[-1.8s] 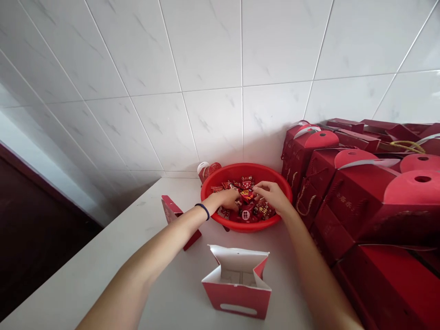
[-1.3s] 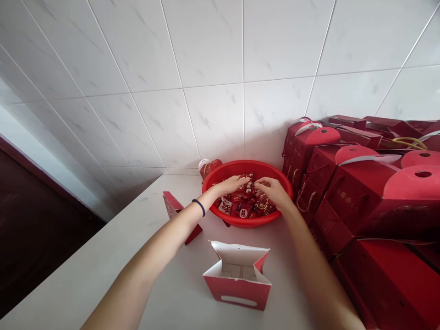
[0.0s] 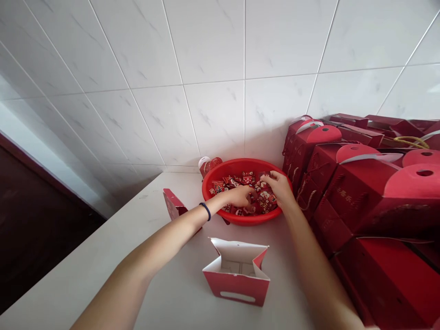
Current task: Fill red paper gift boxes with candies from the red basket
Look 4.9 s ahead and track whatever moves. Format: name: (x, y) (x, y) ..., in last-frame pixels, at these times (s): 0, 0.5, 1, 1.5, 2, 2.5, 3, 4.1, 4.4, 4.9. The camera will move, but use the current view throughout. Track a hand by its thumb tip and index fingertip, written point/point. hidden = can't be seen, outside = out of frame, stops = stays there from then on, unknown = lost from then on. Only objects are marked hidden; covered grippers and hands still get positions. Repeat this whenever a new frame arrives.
handful of red wrapped candies: (266, 181) (264, 182) (265, 179) (269, 178) (269, 179) (269, 179) (270, 179) (256, 175) (274, 187) (263, 197)
red and orange wrapped candies: hidden hidden hidden hidden hidden (246, 202) (247, 180) (219, 186) (231, 257) hidden
left hand: (251, 213)/(257, 206) (256, 179)/(257, 174) (239, 200)/(240, 199) (238, 204)/(239, 199) (245, 203)/(241, 202) (246, 220)/(245, 209) (253, 185)/(250, 179) (229, 196)/(243, 173) (244, 271)/(255, 265) (231, 259)/(241, 248)
right hand: (257, 176)/(262, 177) (258, 175)/(259, 176) (262, 172)/(266, 174) (266, 170)/(270, 170) (266, 172)/(270, 172) (267, 172)/(270, 172) (267, 172)/(271, 171) (260, 169)/(261, 173) (287, 175)/(281, 173) (274, 191)/(270, 194)

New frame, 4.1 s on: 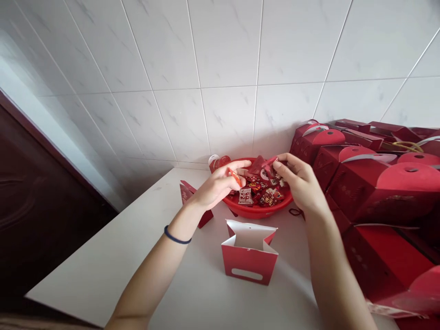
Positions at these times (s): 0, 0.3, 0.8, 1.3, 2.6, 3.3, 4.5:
red paper gift box with window: (250, 257) (250, 257) (250, 255) (260, 231) (259, 232) (258, 227) (260, 228)
handful of red wrapped candies: (267, 168) (285, 175) (275, 182) (259, 199) (255, 219) hidden hidden
red and orange wrapped candies: (234, 177) (247, 230) hidden hidden hidden hidden hidden
left hand: (243, 185)/(255, 167) (258, 240)/(266, 237) (244, 238)/(251, 231) (252, 222)/(261, 201) (252, 223)/(260, 207) (251, 212)/(260, 206) (242, 194)/(247, 187)
right hand: (271, 162)/(271, 167) (295, 164)/(290, 165) (286, 176)/(281, 180) (260, 193)/(263, 203) (254, 200)/(240, 202) (263, 191)/(256, 190) (267, 186)/(269, 185)

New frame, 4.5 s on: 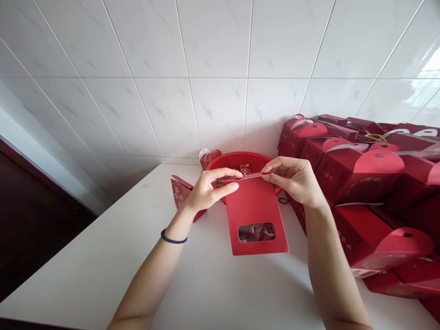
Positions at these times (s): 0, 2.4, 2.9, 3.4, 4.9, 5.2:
red paper gift box with window: (256, 214) hidden hidden hidden (298, 210) (298, 210)
red floral gift box with gold characters: (183, 195) (183, 195) (183, 195) (183, 195) (202, 210) (210, 215)
left hand: (238, 184)/(242, 178) (241, 245)/(251, 247) (226, 240)/(231, 236) (214, 217)/(214, 216) (196, 191)/(199, 190) (204, 195)/(206, 192)

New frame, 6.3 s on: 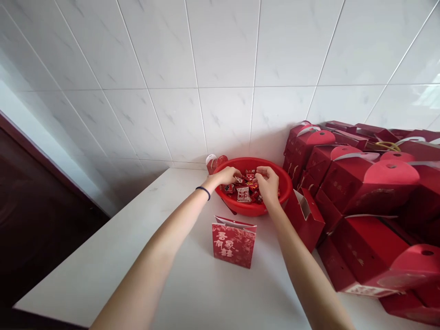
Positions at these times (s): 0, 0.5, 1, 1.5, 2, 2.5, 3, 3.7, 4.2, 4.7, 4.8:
handful of red wrapped candies: hidden (262, 181) (268, 182) (270, 182) (270, 179) stops
left hand: (235, 180)/(242, 179) (236, 187)/(236, 184) (252, 176)/(254, 177) (255, 186)/(258, 187) (266, 176)/(266, 177) (245, 176)/(244, 177) (247, 174)/(246, 175) (254, 177)/(255, 177) (255, 176)/(260, 173) (250, 168)/(249, 172) (249, 172)/(246, 174)
right hand: (257, 174)/(256, 170) (261, 173)/(263, 171) (269, 172)/(273, 171) (274, 175)/(279, 173) (272, 172)/(276, 171) (272, 172)/(272, 172) (271, 172)/(272, 172) (276, 172)/(278, 173) stops

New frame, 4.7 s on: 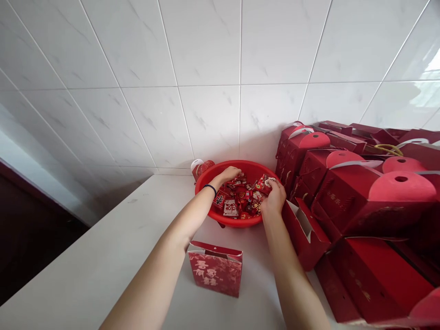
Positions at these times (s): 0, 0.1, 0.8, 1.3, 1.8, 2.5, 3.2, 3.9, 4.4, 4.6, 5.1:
red floral gift box with gold characters: (216, 270) (216, 270) (216, 270) (216, 270) (219, 271) (220, 246) (226, 240) (228, 239) (230, 240) (230, 244) (229, 247)
handful of red wrapped candies: (263, 185) (263, 186) (263, 184) (241, 228) (234, 247) (235, 219) (244, 217) (243, 215) (244, 211) (236, 205) (225, 224)
red and orange wrapped candies: hidden (239, 178) (238, 174) (187, 237) (196, 252) (218, 218) hidden hidden hidden hidden hidden
left hand: (241, 173)/(240, 178) (239, 178)/(236, 181) (244, 174)/(243, 177) (195, 241)/(199, 239) (203, 258)/(208, 267) (220, 217)/(224, 221) (216, 208)/(222, 219) (223, 218)/(232, 214) (220, 227)/(228, 216) (221, 238)/(227, 218) (220, 240)/(226, 225)
right hand: (269, 181)/(273, 179) (268, 181)/(272, 179) (265, 178)/(268, 176) (242, 239)/(233, 212) (232, 259)/(224, 258) (230, 229)/(230, 224) (240, 218)/(242, 214) (240, 219)/(245, 214) (240, 214)/(242, 209) (229, 207)/(227, 200) (220, 225)/(216, 229)

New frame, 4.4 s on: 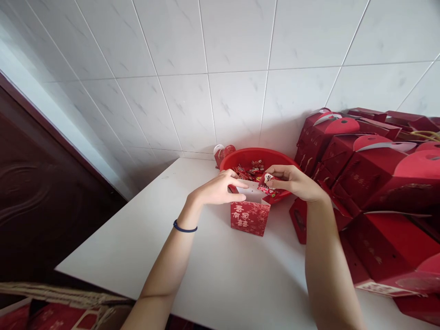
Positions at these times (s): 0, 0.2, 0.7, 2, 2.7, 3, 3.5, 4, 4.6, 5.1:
red paper gift box with window: (298, 220) (298, 220) (298, 220) (298, 220) (298, 220) (298, 220) (315, 219) (319, 237) (317, 241) (316, 243)
red floral gift box with gold characters: (250, 213) (249, 215) (249, 216) (253, 213) (252, 215) (268, 229) (276, 230) (279, 238) (281, 241) (282, 243)
handful of red wrapped candies: (267, 183) (263, 175) (251, 193) hidden hidden hidden hidden hidden hidden hidden
left hand: (244, 197)/(250, 190) (245, 205)/(250, 192) (245, 206)/(249, 196) (244, 198)/(244, 197) (246, 198)/(250, 198) (263, 208)/(266, 208) (276, 220)/(278, 213) (284, 227)/(282, 220) (287, 228)/(283, 216) (287, 231)/(284, 217)
right hand: (265, 184)/(266, 183) (258, 175)/(254, 172) (247, 192)/(242, 196) (267, 195)/(270, 202) (265, 205)/(265, 211) (288, 214)/(284, 212) (328, 216)/(321, 205) (327, 223)/(328, 206) (317, 225)/(311, 214) (316, 228)/(315, 215)

